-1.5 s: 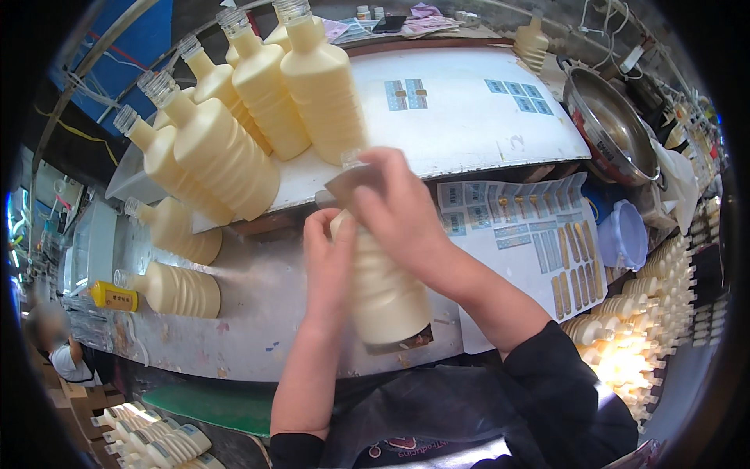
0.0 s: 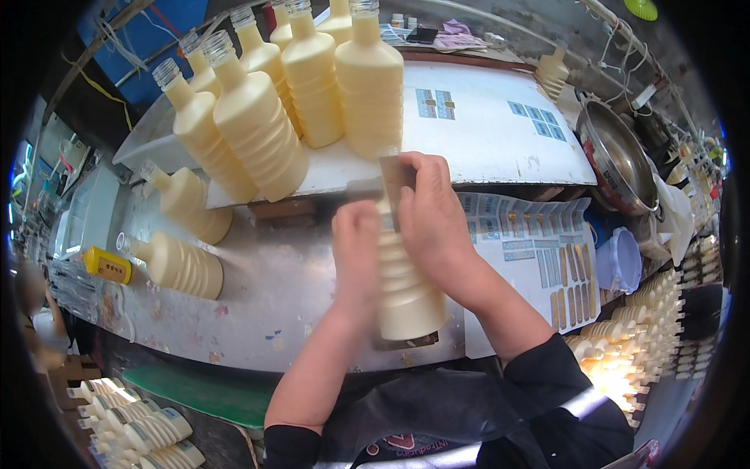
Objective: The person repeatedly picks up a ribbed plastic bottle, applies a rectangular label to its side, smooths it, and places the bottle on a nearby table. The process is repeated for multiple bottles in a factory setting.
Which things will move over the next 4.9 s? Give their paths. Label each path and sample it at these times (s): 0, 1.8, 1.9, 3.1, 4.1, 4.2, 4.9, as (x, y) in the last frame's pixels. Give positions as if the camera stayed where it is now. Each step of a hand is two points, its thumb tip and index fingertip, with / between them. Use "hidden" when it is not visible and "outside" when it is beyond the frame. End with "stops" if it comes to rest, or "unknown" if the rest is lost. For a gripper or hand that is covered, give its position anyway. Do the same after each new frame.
cream ribbed bottle: (405, 276) (395, 263) (395, 266) (393, 258) stops
flat brown scraper: (396, 182) (436, 181) (439, 181) (504, 291) (440, 349) (442, 349) (448, 351)
blue barcode label: hidden hidden hidden (473, 242) (400, 310) stops
left hand: (363, 210)/(371, 211) (356, 215)/(360, 212) (354, 216)/(359, 212) (389, 321)/(357, 284) (394, 311)/(357, 277) (395, 310)/(356, 276) (371, 306)/(355, 274)
right hand: (411, 192)/(410, 158) (447, 191)/(451, 164) (453, 189)/(457, 162) (490, 247)/(487, 245) (417, 310)/(433, 276) (416, 308)/(432, 277) (425, 306)/(426, 277)

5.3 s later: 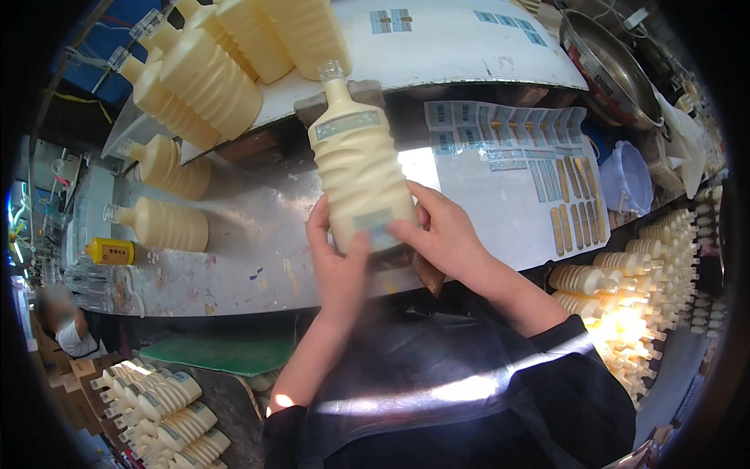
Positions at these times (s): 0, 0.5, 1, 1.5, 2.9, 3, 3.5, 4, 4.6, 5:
cream ribbed bottle: (360, 171) (361, 170) (362, 170) (363, 169) (370, 166) (370, 165) (365, 167) (369, 168) (372, 179) (380, 179)
flat brown scraper: (428, 273) (429, 272) (429, 272) (399, 204) hidden hidden (425, 202) (411, 167) (390, 121) (411, 136)
blue barcode label: (375, 230) (376, 229) (376, 228) (378, 227) (384, 221) (382, 215) (384, 226) (382, 223) (382, 231) (390, 233)
right hand: (392, 227)/(399, 187) (392, 227)/(398, 188) (397, 222)/(401, 191) (400, 220)/(394, 201) (362, 280)/(350, 268) (367, 259)/(356, 248) (419, 209)/(418, 184) (367, 283)/(348, 275) (388, 127)/(392, 103) (414, 119)/(409, 104)

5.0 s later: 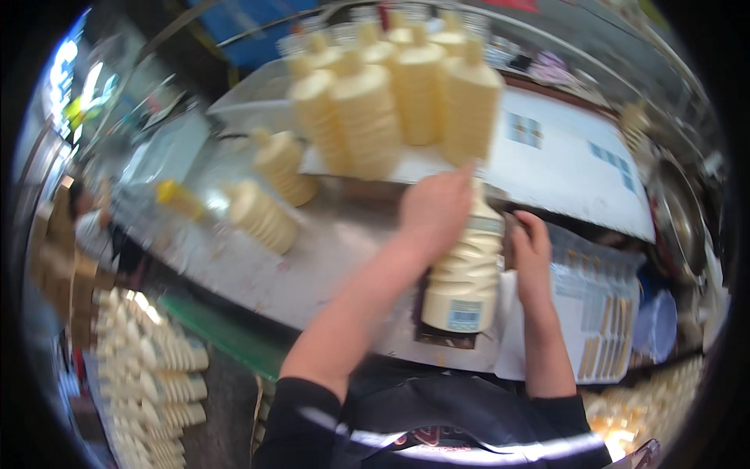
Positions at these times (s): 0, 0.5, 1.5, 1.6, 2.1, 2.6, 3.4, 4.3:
cream ribbed bottle: (465, 264) (465, 278) (181, 441) (180, 432) (176, 418) (176, 418) hidden hidden
cream ribbed bottle: (260, 216) (260, 216) (260, 216) (260, 216) (260, 216) (260, 216) (448, 259) (462, 258)
flat brown scraper: (510, 240) (553, 218) (480, 142) (485, 144) (491, 184) (491, 266) (490, 336) (557, 337)
blue barcode label: (464, 315) (460, 355) hidden hidden hidden hidden hidden hidden
left hand: (469, 191)/(468, 170) (464, 229)/(445, 215) (144, 445)/(146, 449) (143, 437)/(145, 441) (138, 425)/(135, 429) (248, 254)/(205, 245) (439, 252)/(433, 216) (453, 260)/(435, 216)
right hand: (518, 228)/(518, 213) (561, 201)/(552, 189) (485, 128)/(474, 124) (485, 128)/(475, 125) (492, 169)/(480, 160) (499, 245)/(491, 234) (491, 285)/(490, 270) (572, 312)/(577, 298)

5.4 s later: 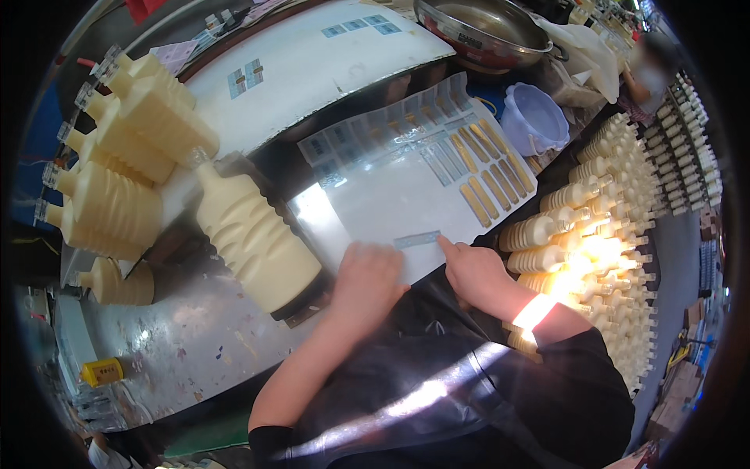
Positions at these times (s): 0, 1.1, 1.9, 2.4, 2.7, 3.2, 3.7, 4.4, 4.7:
flat brown scraper: hidden (385, 293) (295, 216) (295, 217) (293, 223) (296, 225) (303, 223) stops
narrow blue strip label: (416, 239) (292, 266) (226, 209) (222, 208) (220, 210) (221, 208) stops
left hand: (402, 288)/(399, 258) (286, 263)/(298, 245) (222, 217)/(220, 208) (220, 219)/(216, 207) (217, 220)/(214, 209) (218, 219)/(215, 211) (217, 222)/(214, 212) (204, 230)/(206, 215) (200, 231)/(206, 216)
right hand: (452, 265)/(441, 238) (324, 257)/(333, 261) (254, 185)/(263, 191) (252, 186)/(262, 191) (252, 191)/(262, 193) (254, 191)/(265, 191) (255, 189)/(260, 182) (255, 187)/(248, 188) (252, 185)/(246, 189)

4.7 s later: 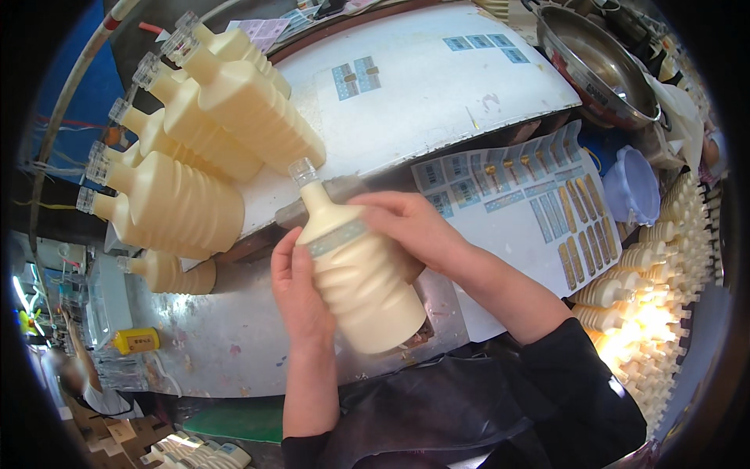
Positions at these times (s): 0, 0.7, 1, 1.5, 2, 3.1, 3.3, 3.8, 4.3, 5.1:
cream ribbed bottle: (359, 276) (359, 276) (367, 272) (370, 269) (368, 271) (366, 276) (367, 271) (369, 284) (370, 289) (373, 282)
flat brown scraper: (412, 267) (405, 295) (419, 263) (417, 256) (415, 254) (317, 198) (355, 181) (314, 197) (294, 198) (316, 187)
narrow blue strip label: (336, 238) (329, 240) (346, 230) (350, 230) (348, 230) (329, 238) (346, 232) (333, 239) stops
left hand: (290, 248)/(297, 230) (308, 262)/(321, 231) (348, 263)/(318, 228) (313, 239)/(315, 222) (307, 240)/(313, 224) (289, 234)/(313, 220) (311, 237)/(313, 224) (293, 245)/(314, 222) (293, 243)/(317, 222) (300, 245)/(318, 226)
right hand: (362, 212)/(350, 210) (375, 234)/(363, 214) (381, 222)/(361, 219) (366, 203)/(365, 203) (369, 201)/(364, 207) (326, 186)/(328, 150) (356, 176)/(354, 148) (325, 193)/(324, 165) (308, 211)/(298, 182) (329, 194)/(323, 163)

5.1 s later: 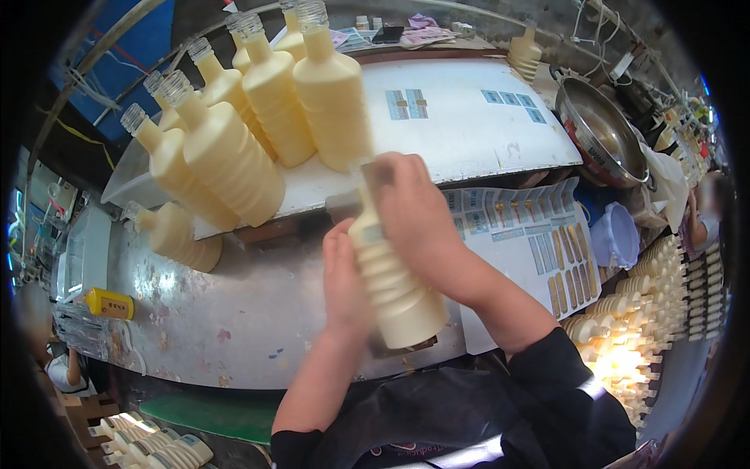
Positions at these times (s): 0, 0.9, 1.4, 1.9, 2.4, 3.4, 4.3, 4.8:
cream ribbed bottle: (396, 281) (393, 269) (389, 270) (385, 256) (389, 269) (385, 270) (386, 265) (388, 264)
flat brown scraper: (375, 182) (404, 178) (409, 198) (412, 199) (414, 199) (495, 166) (517, 206) (522, 205)
narrow blue strip label: (371, 233) (382, 229) (379, 231) (388, 221) (375, 232) (370, 235) (372, 226) (378, 218)
blue barcode label: hidden hidden hidden hidden hidden (503, 116) (497, 158) (499, 158)
left hand: (339, 233)/(356, 221) (372, 259)/(337, 222) (401, 286)/(340, 243) (389, 277)/(365, 248) (397, 286)/(339, 233) (389, 305)/(341, 258) (381, 314)/(339, 274) (395, 330)/(349, 290)
right hand: (387, 189)/(385, 163) (418, 187)/(415, 160) (419, 201)/(417, 175) (344, 273)/(344, 266) (419, 202)/(419, 186) (498, 128)/(498, 121) (511, 177)/(509, 169) (509, 170)/(508, 162)

